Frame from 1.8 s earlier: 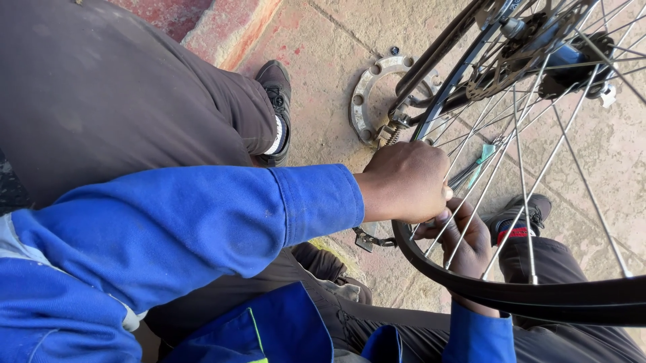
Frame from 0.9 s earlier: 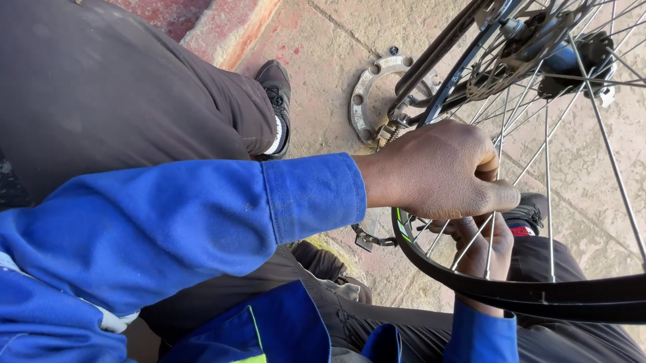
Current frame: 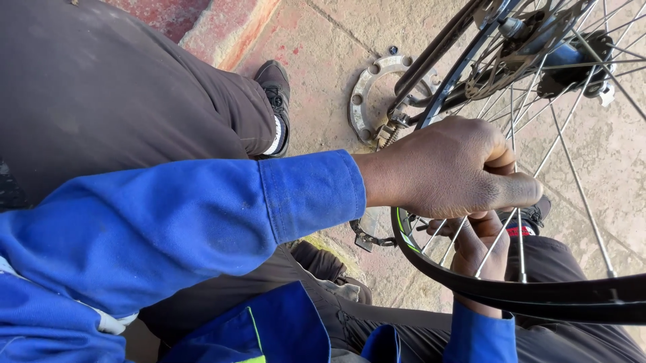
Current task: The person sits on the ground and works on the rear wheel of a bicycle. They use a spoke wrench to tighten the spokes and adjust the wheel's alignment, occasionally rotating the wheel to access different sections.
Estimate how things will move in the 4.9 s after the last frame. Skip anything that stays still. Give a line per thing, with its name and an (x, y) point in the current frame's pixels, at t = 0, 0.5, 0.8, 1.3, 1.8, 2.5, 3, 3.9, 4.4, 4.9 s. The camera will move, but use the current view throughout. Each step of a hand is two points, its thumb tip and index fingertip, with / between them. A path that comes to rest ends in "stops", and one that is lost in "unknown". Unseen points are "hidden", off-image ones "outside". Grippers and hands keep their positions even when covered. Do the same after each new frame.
black spoked bicycle wheel: (545, 121) (552, 120) (554, 123) (558, 132) outside (636, 177) (625, 173) (546, 152) (540, 147) (551, 148)
ring-shaped metal spoke wrench: hidden (445, 216) (441, 212) (445, 212) (451, 221) (451, 223) (452, 227) (445, 227) stops
left hand: (531, 192)/(485, 210) (447, 197)/(422, 206) (429, 178)/(411, 192) (435, 185)/(412, 195) outside/(556, 168) (596, 116)/(518, 147) (578, 131)/(502, 160) (361, 195)/(351, 195) (360, 195)/(354, 192) (374, 193)/(360, 197)
right hand: (454, 211)/(454, 204) (455, 206)/(458, 206) (455, 206)/(456, 203) (461, 207)/(461, 203) (467, 220)/(465, 213) (467, 222)/(462, 217) (469, 225)/(464, 212) (462, 217)/(461, 213) stops

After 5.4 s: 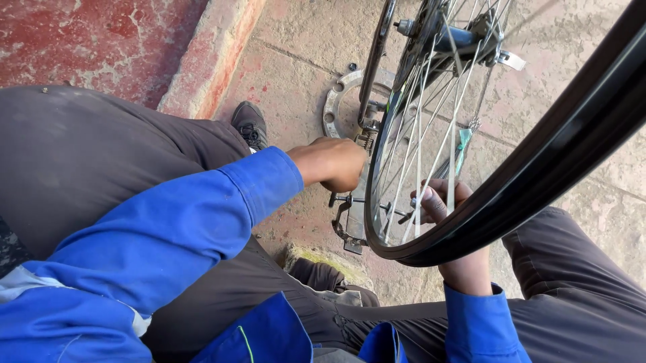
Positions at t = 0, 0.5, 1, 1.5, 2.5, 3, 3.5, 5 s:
ring-shaped metal spoke wrench: (416, 202) (417, 202) (414, 201) (415, 204) (412, 204) (413, 205) hidden (391, 205)
left hand: (346, 179)/(340, 186) (347, 194)/(347, 196) (350, 187)/(349, 189) (345, 200)/(341, 204) (361, 206)/(355, 200) (360, 212)/(350, 201) (360, 211)/(350, 204) (368, 186)/(362, 186)
right hand: (424, 188)/(430, 185) (426, 188)/(428, 185) (422, 187)/(425, 184) (423, 190)/(425, 187) (419, 190)/(423, 186) (419, 193)/(421, 189) (430, 195)/(426, 197) (389, 205)/(392, 199)

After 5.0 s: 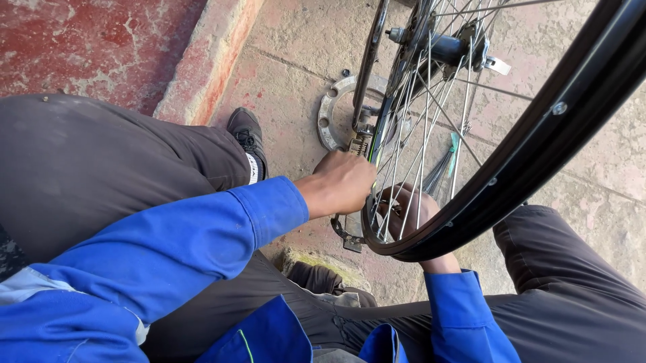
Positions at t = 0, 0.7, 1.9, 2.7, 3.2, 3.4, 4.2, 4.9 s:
black spoked bicycle wheel: (469, 106) (471, 104) (463, 100) (472, 101) (471, 109) (463, 105) (455, 121) (456, 131)
left hand: (360, 187)/(355, 186) (376, 174)/(376, 178) (368, 119)/(394, 136) (371, 55)/(404, 68) outside outside (353, 153)/(348, 144) (272, 120)/(297, 130)
right hand: (382, 205)/(385, 199) (400, 181)/(402, 179) (438, 174)/(437, 174) (445, 172)/(444, 176) (497, 187)/(500, 174) (522, 177)/(516, 179) (577, 342)/(603, 280) (625, 330)/(605, 296)

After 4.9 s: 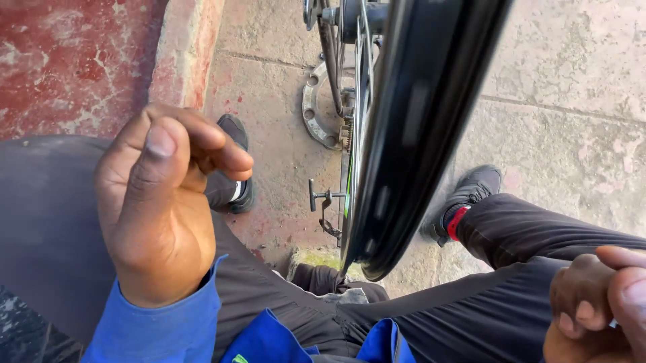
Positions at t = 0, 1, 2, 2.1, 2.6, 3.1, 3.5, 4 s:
left hand: (165, 138)/(212, 140) (213, 143)/(234, 150) (329, 190)/(338, 169) (338, 195)/(346, 180) (332, 191)/(340, 191) (343, 192)/(345, 187) (345, 181)/(351, 174) (345, 165)/(350, 155)
right hand: (637, 285)/(613, 250) (641, 293)/(613, 260) (414, 213)/(429, 204) (398, 210)/(406, 189) (389, 206)/(395, 195) (389, 201)/(395, 190) stops

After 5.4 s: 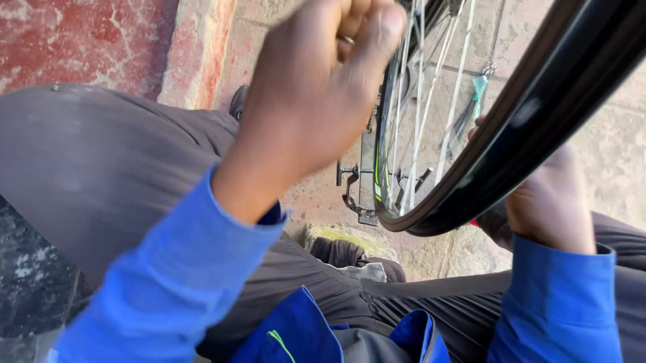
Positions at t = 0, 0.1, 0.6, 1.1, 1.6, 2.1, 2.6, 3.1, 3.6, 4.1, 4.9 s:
black spoked bicycle wheel: (485, 86) (483, 88) (482, 92) (481, 83) (481, 88) (481, 90) (481, 91) (483, 91) (485, 91) (478, 88) (470, 77)
left hand: (388, 23)/(390, 36) outside/(371, 45) (400, 55)/(385, 55) (428, 65)/(426, 86) (420, 84)/(424, 84) (388, 108)/(408, 109) (385, 107)/(401, 94) (394, 105)/(411, 113) (406, 89)/(422, 108) (396, 131)/(401, 138) (401, 133)/(406, 146)
right hand: (504, 130)/(503, 129) (493, 133)/(492, 130) (490, 128)/(496, 118) (485, 132)/(490, 121) (483, 128)/(485, 118) (477, 132)/(485, 117) (480, 135)/(491, 119) (472, 131)/(484, 122) (461, 137)/(471, 126) (439, 146)/(454, 127) (454, 162)/(464, 151)

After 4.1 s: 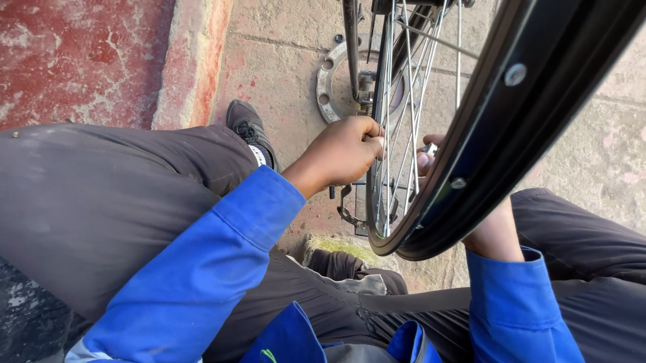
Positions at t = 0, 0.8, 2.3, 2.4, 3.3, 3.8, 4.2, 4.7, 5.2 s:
black spoked bicycle wheel: (459, 96) (448, 87) (445, 89) (447, 89) (443, 86) stops
ring-shaped metal spoke wrench: (429, 151) hidden hidden hidden hidden (484, 190) (485, 194) hidden hidden
right hand: (420, 160)/(436, 138) (435, 176)/(444, 164) (390, 203)/(375, 196) (395, 200)/(380, 191) (453, 158)/(475, 147) (470, 181)/(486, 168) (476, 185)/(479, 170) (451, 165)/(453, 159) (414, 164)/(417, 153)

